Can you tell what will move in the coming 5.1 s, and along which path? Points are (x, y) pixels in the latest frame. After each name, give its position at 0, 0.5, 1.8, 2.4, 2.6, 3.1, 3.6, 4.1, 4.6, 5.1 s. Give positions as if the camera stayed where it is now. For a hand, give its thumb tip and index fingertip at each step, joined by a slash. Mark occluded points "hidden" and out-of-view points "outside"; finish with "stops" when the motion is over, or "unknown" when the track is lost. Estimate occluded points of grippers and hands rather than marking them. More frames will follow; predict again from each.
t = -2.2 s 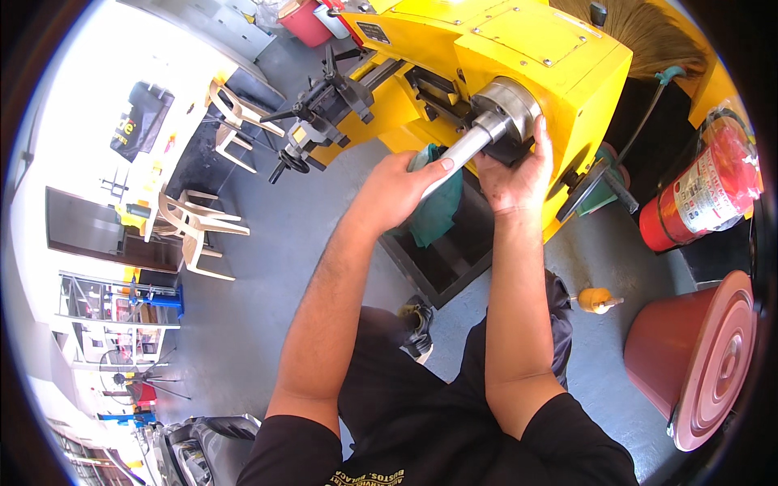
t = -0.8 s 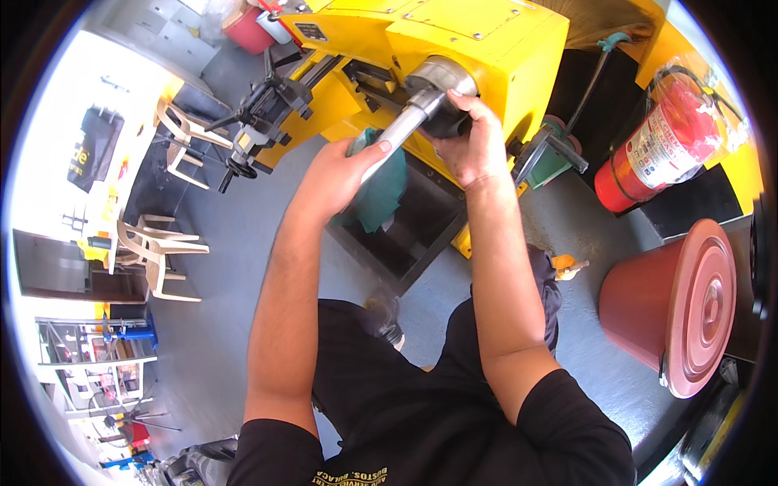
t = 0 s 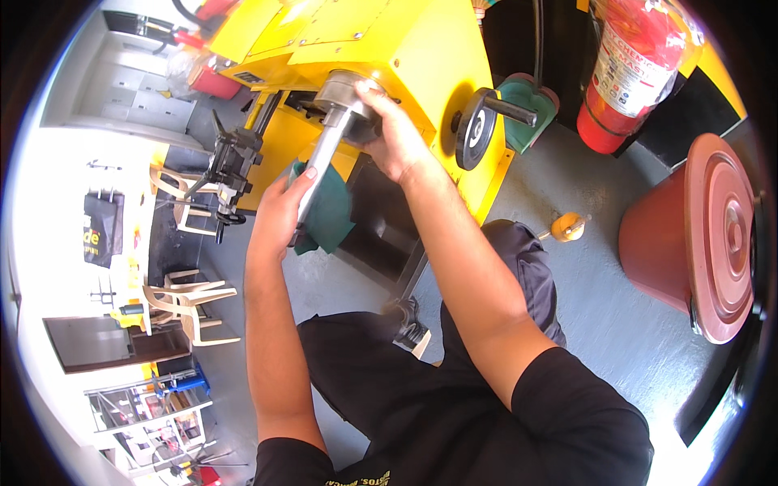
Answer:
green cloth rag: (326, 210) (324, 207) (324, 210) (321, 213) (317, 226) (322, 217) (319, 218) (318, 223) (317, 218) (329, 206)
black sandpaper sheet: (363, 129) (363, 125) (364, 114) (368, 120) (348, 121) (363, 114) (360, 109) (357, 111) (367, 114) (405, 164)
left hand: (311, 169)/(317, 181) (307, 171)/(311, 179) (300, 172)/(307, 189) (299, 172)/(304, 191) (294, 176)/(301, 193) (299, 173)/(304, 191) (300, 174)/(303, 185) (294, 174)/(301, 185) (294, 175)/(298, 183) (310, 164)/(318, 183)
right hand: (354, 86)/(345, 98) (373, 84)/(350, 82) (318, 121)/(349, 99) (338, 104)/(337, 108) (306, 118)/(345, 119) (325, 104)/(340, 110) (333, 96)/(356, 107) (312, 113)/(347, 122) (330, 120)/(337, 114) (412, 157)/(402, 148)

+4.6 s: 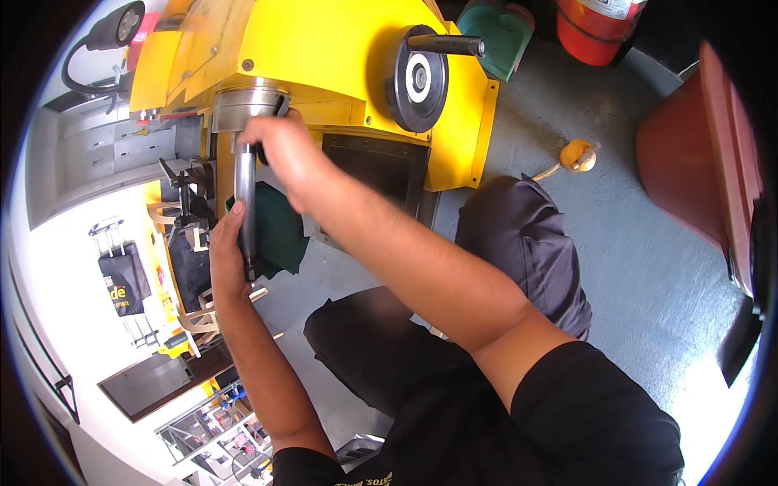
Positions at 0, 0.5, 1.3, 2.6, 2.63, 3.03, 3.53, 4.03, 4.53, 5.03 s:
green cloth rag: (277, 233) (278, 223) (272, 220) (231, 127) (232, 123) (237, 112) (251, 143) (235, 111) (256, 144) (248, 107)
black sandpaper sheet: (282, 112) (326, 162) (229, 139) (211, 97) (212, 95) (227, 86) (219, 99) (217, 93) (218, 109) (251, 83)
left hand: (237, 202)/(250, 204) (241, 192)/(263, 201) (243, 204)/(268, 203) (227, 128)/(234, 114) (228, 119)/(231, 106) (249, 103)/(240, 90) (221, 118)/(214, 97) (239, 104)/(230, 82) (223, 120)/(221, 104) (265, 99)/(254, 83)
right hand: (237, 142)/(256, 123) (321, 157)/(323, 140) (259, 146)/(214, 139) (223, 108)/(200, 76) (222, 110)/(197, 79) (236, 108)/(231, 80) (237, 113)/(231, 89) (226, 115)/(221, 93) (231, 114)/(239, 105) (287, 92)/(273, 87)

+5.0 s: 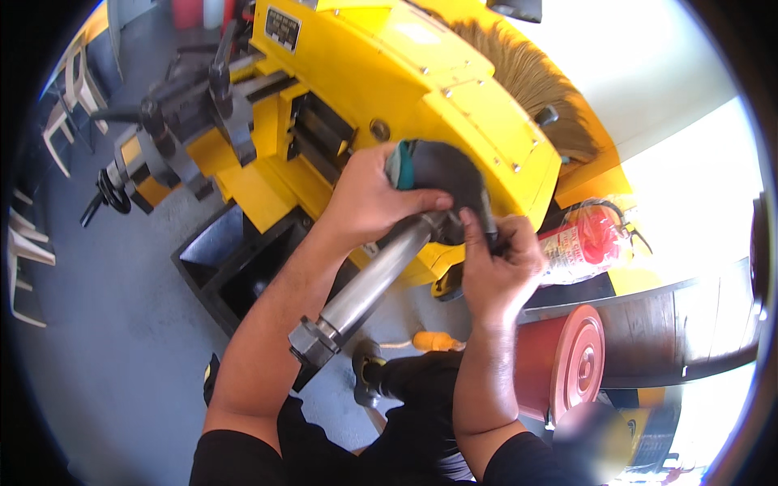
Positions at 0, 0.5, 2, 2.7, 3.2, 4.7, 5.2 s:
green cloth rag: (400, 170) (369, 186) (413, 166) (411, 167) (379, 187) (391, 182) (423, 158)
black sandpaper sheet: (450, 180) (433, 166) (458, 177) (458, 171) (429, 157) (437, 160) (473, 172)
left hand: (443, 204)/(439, 176) (418, 185)/(418, 157) (435, 193)/(433, 170) (438, 193)/(428, 170) (423, 186)/(416, 164) (429, 190)/(421, 166) (450, 194)/(435, 159)
right hand: (470, 230)/(484, 226) (440, 199)/(464, 195) (463, 208)/(473, 203) (466, 203)/(479, 196) (449, 193)/(459, 187) (456, 195)/(465, 191) (469, 204)/(483, 205)

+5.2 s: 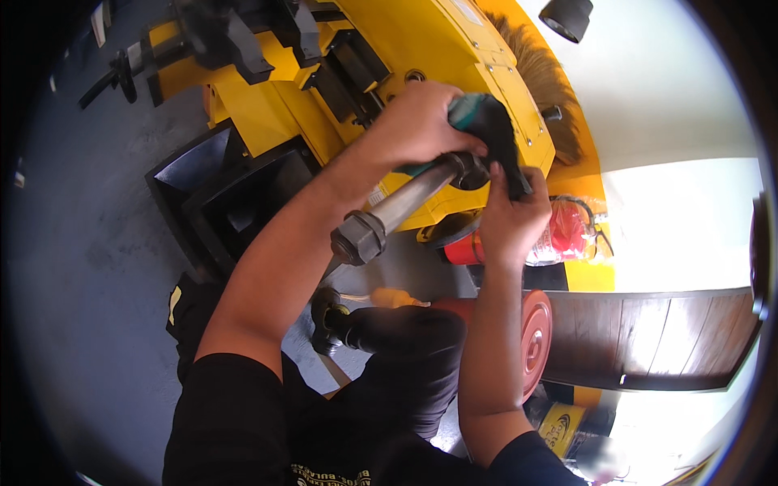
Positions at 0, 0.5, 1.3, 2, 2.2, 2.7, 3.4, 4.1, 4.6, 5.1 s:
green cloth rag: (458, 115) (413, 118) (429, 120) (453, 110) (416, 108) (467, 118) (476, 115) (406, 119) (416, 117) (416, 126)
black sandpaper sheet: (500, 137) (467, 108) (490, 125) (498, 140) (469, 111) (501, 149) (512, 150) (538, 95) (479, 118) (473, 122)
left hand: (474, 150)/(467, 119) (456, 133)/(451, 109) (466, 137)/(461, 114) (466, 140)/(459, 112) (457, 128)/(446, 104) (471, 147)/(460, 116) (484, 149)/(469, 114) (490, 86)/(476, 62) (464, 138)/(463, 107) (468, 140)/(470, 116)
right hand: (493, 160)/(502, 165) (477, 141)/(491, 145) (489, 155)/(502, 155) (485, 163)/(498, 169) (472, 142)/(482, 144) (490, 170)/(499, 177) (498, 169)/(507, 174) (524, 120)/(547, 119) (504, 184)/(531, 176) (347, 302)/(347, 282)

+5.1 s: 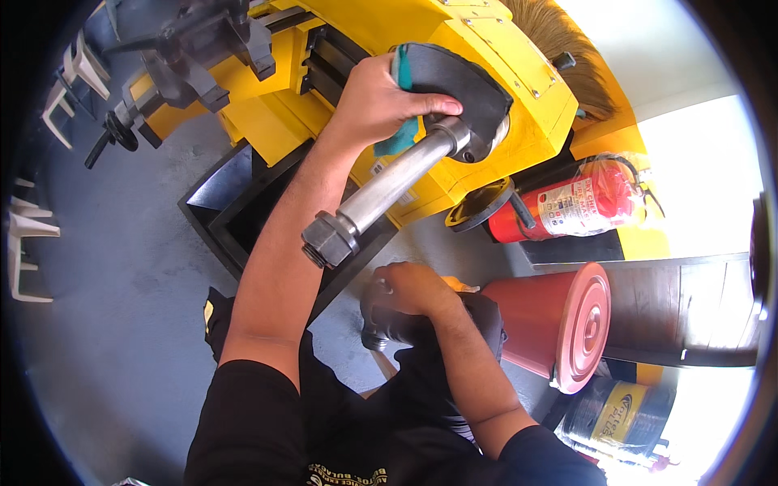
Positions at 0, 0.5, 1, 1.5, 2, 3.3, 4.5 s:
green cloth rag: (400, 107) (401, 108) (411, 98) (431, 79) (423, 74) (399, 147) (447, 188)
black sandpaper sheet: (462, 87) (461, 90) (471, 87) (495, 93) (487, 87) (459, 81) (462, 83)
left hand: (460, 109)/(458, 82) (459, 105)/(457, 82) (471, 113)/(466, 86) (473, 115)/(464, 87) (468, 115)/(459, 83) (460, 103)/(426, 62) (456, 106)/(434, 79)
right hand: (381, 298)/(379, 278) (518, 158)/(535, 139) (551, 73)/(525, 42) (569, 97)/(526, 44) (574, 94)/(532, 43) (410, 174)/(401, 173) (504, 166)/(468, 146)

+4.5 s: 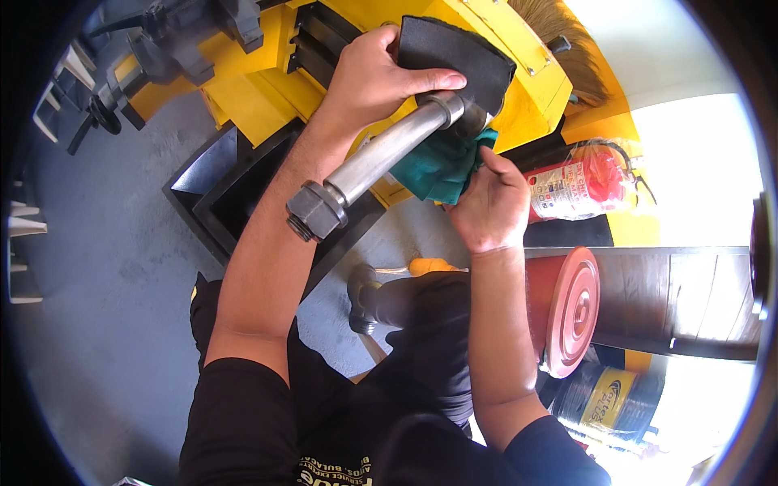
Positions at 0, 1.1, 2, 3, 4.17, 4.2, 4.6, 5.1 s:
green cloth rag: (440, 164) (474, 172) (478, 145) (483, 141) (474, 99) (475, 99) (495, 107) (495, 108)
black sandpaper sheet: (458, 58) (472, 60) (457, 58) (430, 55) (422, 67) (423, 67) (424, 63) (420, 70)
left hand: (452, 81)/(429, 54) (465, 85)/(447, 55) (459, 80)/(450, 58) (446, 80)/(415, 42) (439, 87)/(423, 71) (438, 89)/(422, 74) (441, 85)/(428, 72) (436, 93)/(422, 87)
right hand: (499, 144)/(462, 122) (508, 131)/(496, 126) (477, 152)/(506, 100) (480, 147)/(499, 90) (454, 80)/(479, 50) (445, 81)/(474, 51) (534, 62)/(524, 49) (532, 69)/(523, 59)

